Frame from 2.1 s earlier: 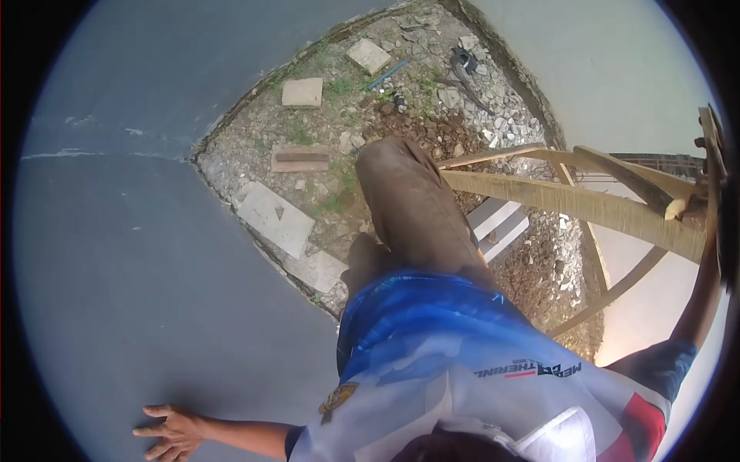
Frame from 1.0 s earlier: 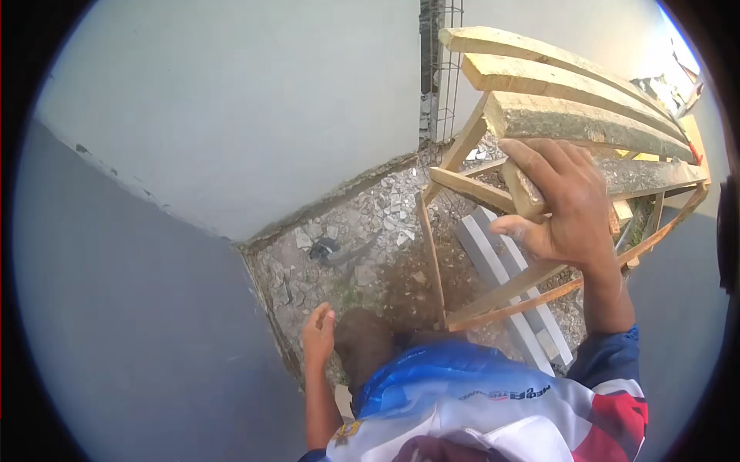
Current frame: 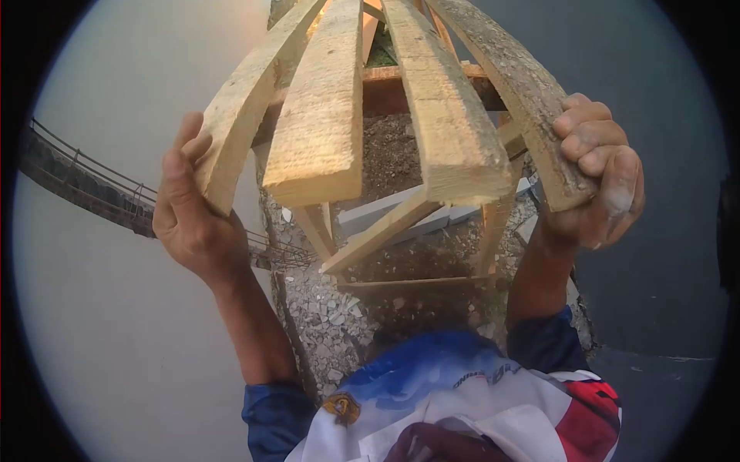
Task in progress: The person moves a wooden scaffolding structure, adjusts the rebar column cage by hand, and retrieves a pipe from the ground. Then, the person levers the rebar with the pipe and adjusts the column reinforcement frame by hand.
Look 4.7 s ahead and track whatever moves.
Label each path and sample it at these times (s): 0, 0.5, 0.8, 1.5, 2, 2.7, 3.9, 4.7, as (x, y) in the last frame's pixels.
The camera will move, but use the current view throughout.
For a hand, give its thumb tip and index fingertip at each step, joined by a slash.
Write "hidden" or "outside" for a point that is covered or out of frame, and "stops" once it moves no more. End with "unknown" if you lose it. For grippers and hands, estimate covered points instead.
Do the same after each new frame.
wooden scaffolding frame: (387, 127) (472, 110) (480, 122) (221, 64) stops
rebar column cage: (104, 185) (104, 185) (104, 185) (104, 185) (104, 185) (111, 199) (136, 207) (143, 219)
left hand: (163, 158)/(206, 129) (665, 141)/(616, 108) (649, 175)/(623, 145) (281, 317)/(280, 312) (254, 308)/(255, 308) (184, 226)/(175, 236) (147, 224)/(144, 233) (144, 231)/(140, 238)
right hand: (623, 162)/(586, 161) (683, 106)/(673, 99) (682, 135)/(668, 114) (667, 199)/(652, 203) (323, 234)/(327, 236) (200, 213)/(186, 213) (150, 202)/(143, 207) (145, 208)/(138, 211)

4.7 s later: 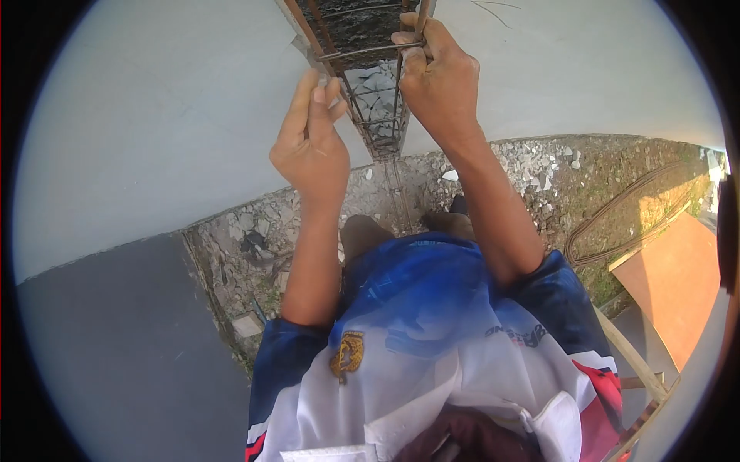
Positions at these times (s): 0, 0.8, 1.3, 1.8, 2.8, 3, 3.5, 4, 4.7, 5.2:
rebar column cage: (370, 64) (372, 56) (369, 70) (336, 94) (344, 117) (336, 108) (376, 113) (381, 116) (388, 134) (387, 132)
left hand: (322, 90)/(303, 70) (382, 156)/(380, 147) (378, 244)/(373, 244) (428, 264)/(422, 269) (396, 149)/(390, 137) (396, 148)/(391, 143) (396, 140)/(395, 136) (393, 136)/(393, 133) stops
right hand: (418, 50)/(406, 21) (409, 57)/(407, 23) (424, 59)/(421, 48) (507, 232)/(501, 232) (395, 169)/(394, 165) (389, 161)/(390, 154) (385, 152)/(382, 154) (385, 150)/(382, 151) (385, 146)/(382, 146) (385, 147)/(382, 144)

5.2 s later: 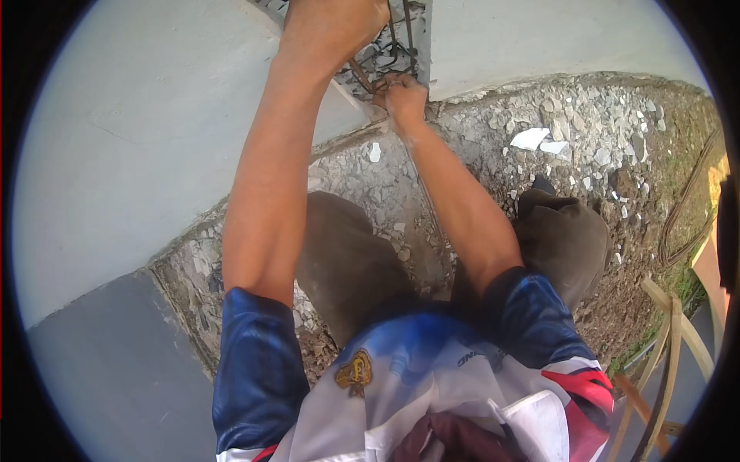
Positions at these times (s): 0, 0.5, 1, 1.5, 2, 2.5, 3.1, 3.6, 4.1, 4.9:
rebar column cage: (382, 35) (291, 31) (274, 19) outside (354, 14) (358, 21) (302, 6) (303, 8) (286, 36) (279, 64)
left hand: outside outside (404, 14)/(394, 5) (416, 27)/(398, 20) (423, 48)/(413, 49) (421, 58)/(407, 62) (419, 61)/(407, 62) (412, 51)/(406, 41) (396, 124)/(399, 128) (393, 133)/(394, 136)
right hand: (390, 82)/(383, 77) (392, 79)/(388, 75) (394, 92)/(389, 96) (391, 99)/(386, 104) (438, 129)/(433, 126) (437, 125)/(439, 121) (407, 150)/(406, 128) (405, 148)/(404, 138) (405, 143)/(405, 135) (415, 144)/(415, 140)

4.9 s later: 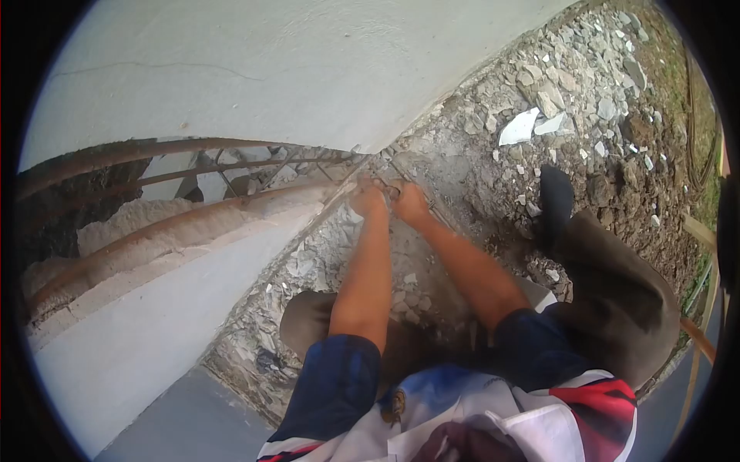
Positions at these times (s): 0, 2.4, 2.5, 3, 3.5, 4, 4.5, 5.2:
rebar column cage: (208, 179) (179, 205) (194, 178) (197, 178) (216, 187) (226, 178) (220, 143) (243, 142)
left hand: (368, 178)/(371, 180) (280, 125)/(284, 125) (284, 124)/(288, 127) (294, 134)/(292, 139) (301, 157)/(296, 149) (397, 226)/(389, 214) (397, 254)/(388, 235) (387, 261)/(378, 243)

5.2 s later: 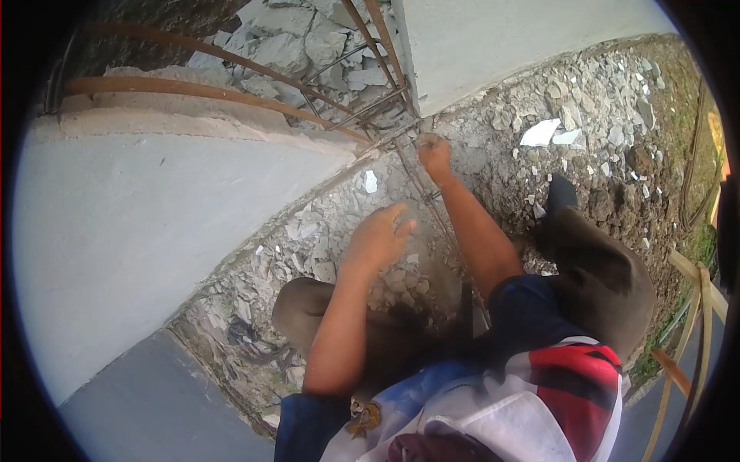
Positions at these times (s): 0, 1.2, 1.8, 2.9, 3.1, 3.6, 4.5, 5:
rebar column cage: (301, 69) outside stops
blue pipe: hidden (294, 409) (294, 409) (294, 409) (294, 409) (294, 409) (303, 419) (280, 438)
black and white work gloves: hidden (321, 419) (321, 419) (321, 419) (321, 419) (321, 419) (311, 412) (265, 435)
left hand: (413, 224)/(403, 207) (430, 225)/(420, 219) (472, 263)/(460, 265) outside outside outside outside outside
right hand: (420, 145)/(419, 139) (414, 149)/(414, 136) (460, 217)/(455, 211) (221, 441)/(223, 437) (241, 453)/(243, 451) (289, 419)/(288, 420) (313, 413)/(312, 407) (272, 430)/(272, 425)

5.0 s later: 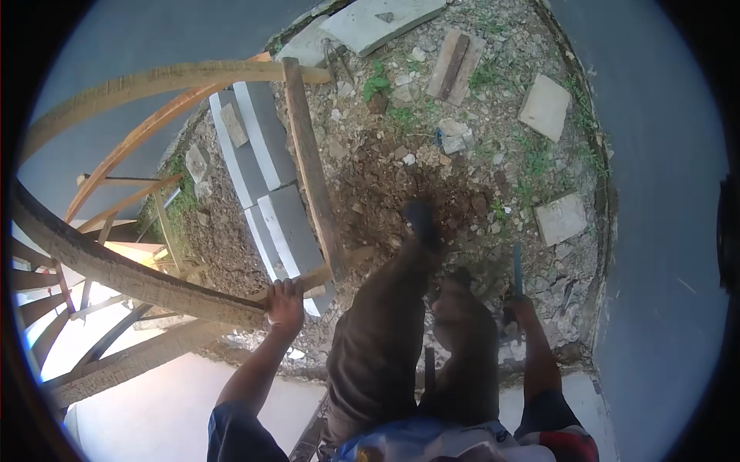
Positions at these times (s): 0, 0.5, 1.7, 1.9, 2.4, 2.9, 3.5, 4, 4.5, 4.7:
blue pipe: (518, 277) (515, 191) (450, 28) (446, 26) (416, 28) (362, 20) (502, 63) (565, 78) (484, 104) (455, 161)
black and white work gloves: (509, 314) (519, 247) (486, 61) (481, 57) (455, 62) (408, 49) (358, 27) stops
metal pincers: (336, 61) (336, 61) (346, 73) (339, 76) (417, 78) (416, 120) (410, 127) (470, 323) (525, 345) (498, 383)
left hand: (296, 296)/(297, 281) (328, 239)/(327, 233) (348, 61)/(332, 64) (338, 60)/(332, 64) (395, 56)/(409, 61) (406, 100)/(412, 105) (396, 117)/(402, 110) (465, 309)/(465, 311) (524, 345)/(524, 347) (498, 383)/(499, 380)
right hand: (506, 303)/(508, 299) (508, 231)/(514, 223) (465, 49)/(474, 44) (461, 44)/(471, 41) (440, 50)/(448, 49) (383, 36)/(389, 32) (537, 78)/(531, 75) (602, 80)/(583, 76) (515, 78)/(495, 81) (472, 136)/(455, 140)

